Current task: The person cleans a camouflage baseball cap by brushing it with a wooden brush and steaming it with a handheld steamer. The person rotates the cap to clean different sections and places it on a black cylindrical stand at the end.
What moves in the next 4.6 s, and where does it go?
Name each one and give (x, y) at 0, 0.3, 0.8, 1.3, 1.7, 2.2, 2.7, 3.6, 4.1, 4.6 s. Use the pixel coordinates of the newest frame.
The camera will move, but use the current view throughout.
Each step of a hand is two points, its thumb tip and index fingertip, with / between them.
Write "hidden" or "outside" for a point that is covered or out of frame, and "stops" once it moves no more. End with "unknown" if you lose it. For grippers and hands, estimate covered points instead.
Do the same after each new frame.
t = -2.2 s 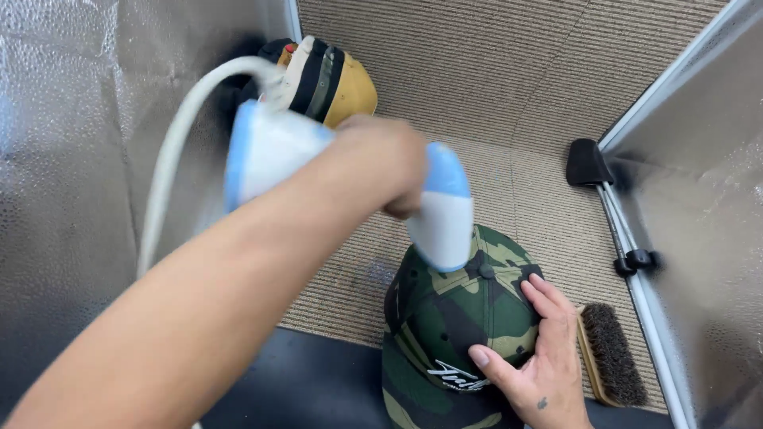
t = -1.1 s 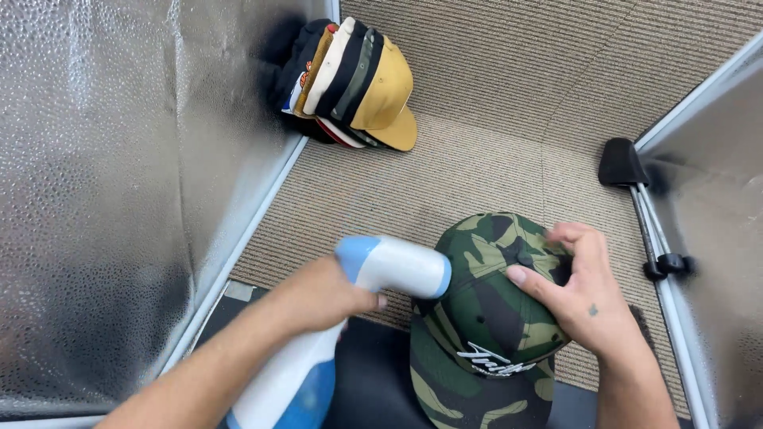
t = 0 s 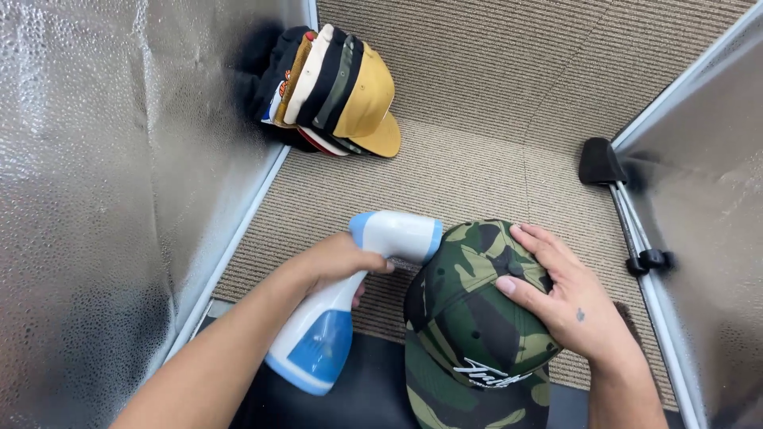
white and blue handheld steamer: (343, 292) (357, 267) (313, 299) (315, 256) (375, 186) (438, 167) (309, 219) (371, 277) (378, 313) (373, 359)
camouflage baseball cap with white logo: (480, 322) (480, 316) (482, 316) (488, 323) (497, 331) (500, 332) (496, 330) (492, 330) (509, 328) (518, 318)
left hand: (392, 271)/(379, 263) (400, 255)/(384, 249) (361, 291)/(356, 282) (360, 249)/(347, 226) (432, 192)/(428, 178) (497, 169)/(490, 169) (383, 230)/(367, 198) (412, 250)/(391, 247) (399, 278)/(400, 267) (402, 358)/(395, 340)
right hand: (500, 280)/(513, 229) (500, 279)/(512, 229) (497, 281)/(501, 233) (524, 265)/(514, 226) (556, 262)/(553, 208) (552, 262)/(568, 200) (545, 267)/(558, 211) (564, 258)/(563, 211) (588, 293)/(581, 248) (519, 247)/(513, 226)

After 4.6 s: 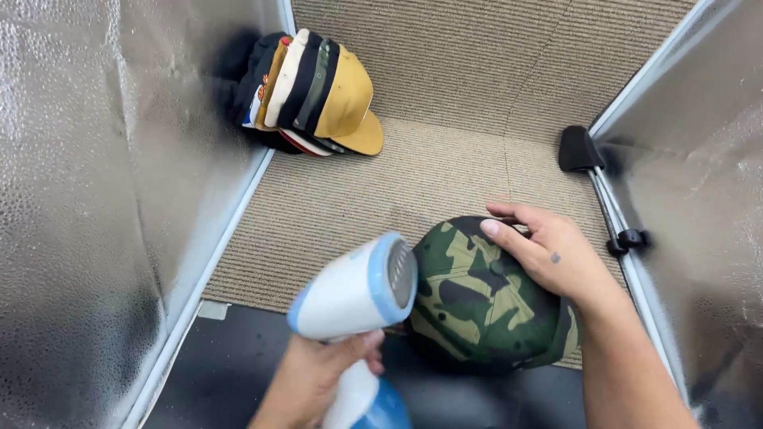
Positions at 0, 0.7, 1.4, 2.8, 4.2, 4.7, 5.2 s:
white and blue handheld steamer: (353, 340) (339, 347) (324, 268) (343, 190) (302, 335) (345, 347) (332, 342)
camouflage baseball cap with white logo: (491, 294) (485, 295) (478, 295) (479, 294) (482, 290) (482, 276) (484, 280)
left hand: (380, 337)/(375, 321) (365, 350)/(334, 313) (369, 261)/(355, 238) (401, 185)/(396, 185) (359, 309)/(357, 274) (379, 327)/(353, 286) (381, 299)/(373, 290)
right hand: (487, 226)/(485, 208) (480, 228)/(483, 218) (483, 222)/(479, 216) (508, 223)/(492, 215) (515, 241)/(535, 215) (469, 206)/(468, 201) (477, 211)/(464, 205)

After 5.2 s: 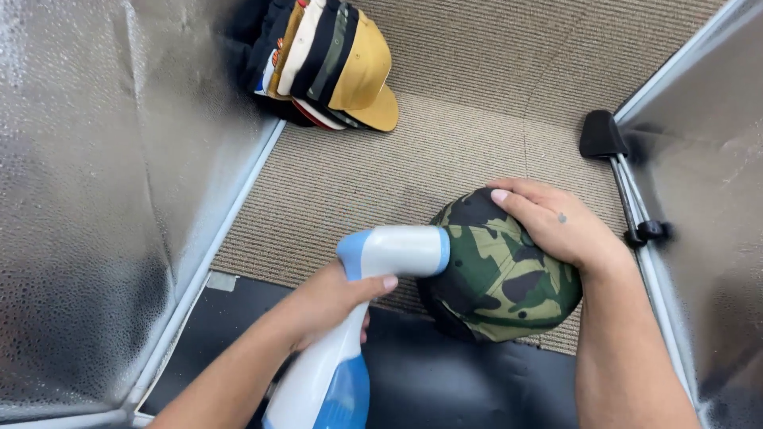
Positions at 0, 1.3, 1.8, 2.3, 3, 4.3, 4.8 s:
white and blue handheld steamer: (342, 324) (350, 316) (356, 309) (327, 290) (373, 163) (344, 167) (342, 248)
left hand: (394, 282)/(385, 273) (391, 275)/(382, 273) (396, 267)/(385, 268) (386, 265)/(368, 256) (430, 187)/(422, 145) (402, 167)/(398, 164) (382, 242)/(368, 232)
right hand: (498, 195)/(483, 189) (490, 201)/(473, 196) (487, 199)/(466, 197) (498, 183)/(487, 187) (520, 173)/(496, 172) stops

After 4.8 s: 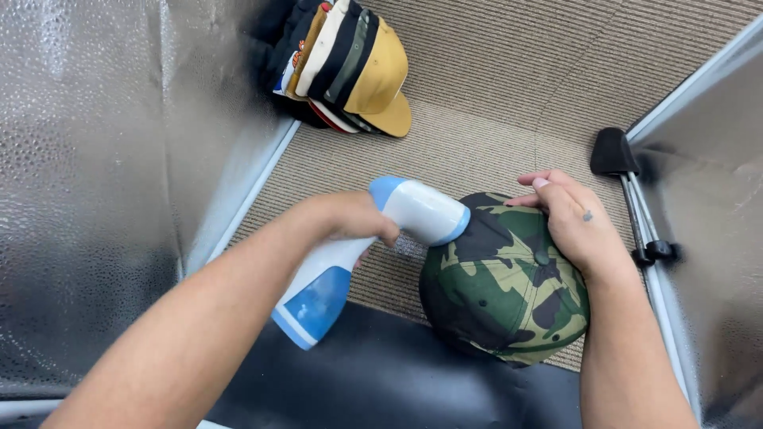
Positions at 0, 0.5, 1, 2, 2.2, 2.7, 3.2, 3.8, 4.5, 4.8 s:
white and blue handheld steamer: (352, 248) (335, 334) (389, 365) (393, 352) (375, 334) (390, 347) (344, 274) (359, 215) (368, 225) (376, 251)
left hand: (393, 244)/(378, 234) (396, 305)/(385, 298) (415, 354)/(400, 324) (412, 331)/(399, 326) (401, 290)/(396, 285) (410, 349)/(390, 324) (398, 259)/(383, 243) (405, 228)/(392, 183) (456, 215)/(469, 214) (471, 241)/(478, 224)
right hand: (540, 181)/(515, 184) (537, 182)/(512, 183) (536, 183)/(511, 197) (532, 186)/(509, 193) (534, 185)/(509, 196) (530, 184)/(506, 193) (525, 186)/(502, 192) (524, 187)/(503, 184) (527, 192)/(501, 182) (528, 193)/(501, 199)

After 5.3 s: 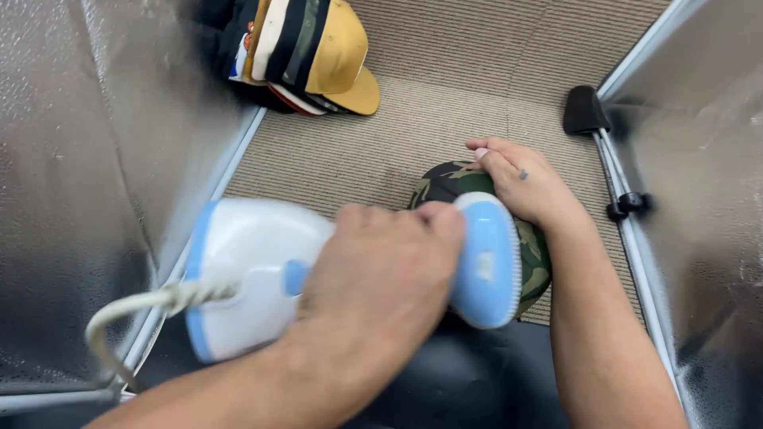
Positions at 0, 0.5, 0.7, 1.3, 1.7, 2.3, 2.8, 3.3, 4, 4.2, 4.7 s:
white and blue handheld steamer: (346, 274) (324, 296) (310, 282) (313, 306) (296, 261) (360, 309) (362, 251) (389, 316) (360, 265) (348, 240) (340, 227)
camouflage baseball cap with white logo: (477, 238) (479, 241) (471, 242) (475, 241) (477, 240) (482, 248) (474, 226) (484, 242) (460, 240) (447, 233) (442, 231)
left hand: (427, 240)/(422, 218) (350, 284)/(320, 252) (360, 257)/(345, 244) (339, 303)/(339, 290) (333, 230)/(338, 215) (378, 317)/(397, 291) (373, 237)/(380, 210) (409, 322)/(415, 309) (381, 245)/(377, 216) (374, 211)/(368, 199) (375, 209)/(357, 186)
right hand: (487, 153)/(464, 154) (483, 148)/(465, 144) (476, 150)/(462, 151) (480, 147)/(464, 139) (565, 234)/(568, 205) (494, 167)/(466, 163) (538, 161)/(510, 194) (527, 150)/(488, 184) (529, 228)/(524, 208) (495, 252)/(522, 219) (511, 238)/(538, 204)

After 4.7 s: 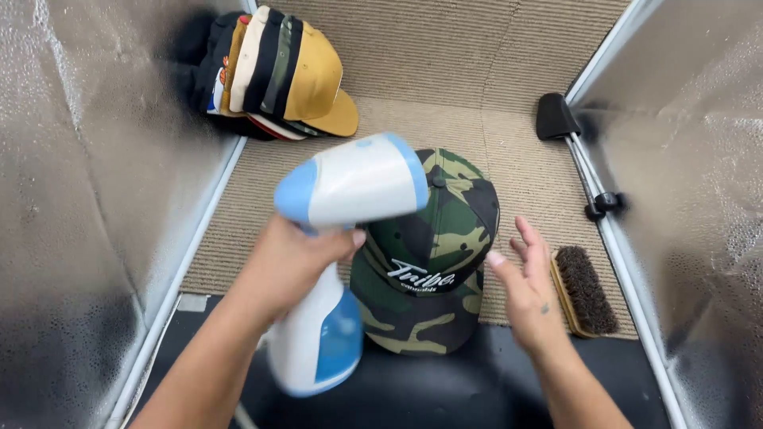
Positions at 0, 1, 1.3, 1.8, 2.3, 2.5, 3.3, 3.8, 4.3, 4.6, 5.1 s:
white and blue handheld steamer: (328, 256) (409, 213) (352, 232) (310, 271) (372, 341) (387, 339) (382, 324) (342, 291) (318, 242) (389, 218) (417, 255)
camouflage baseball cap with white logo: (427, 253) (429, 231) (436, 251) (435, 252) (432, 245) (433, 246) (433, 244) (438, 247) (438, 250) (434, 239) (434, 224)
left hand: (361, 237)/(341, 214) (480, 240)/(471, 150) (421, 224)/(438, 204) (365, 265)/(335, 226) (387, 337)/(347, 309) (405, 334)/(376, 311) (396, 320)/(372, 309) (369, 293)/(332, 255) (383, 252)/(415, 185) (463, 267)/(476, 167) (506, 261)/(516, 216)
right hand: (495, 253)/(518, 218) (448, 156)/(438, 156) (454, 157)/(439, 156) (453, 156)/(440, 156) (451, 155)/(438, 157) (451, 155)/(439, 157) (450, 156)/(438, 158) (452, 157)/(441, 160) (450, 158)/(440, 161) (453, 160)/(441, 158) (451, 157)/(438, 155)

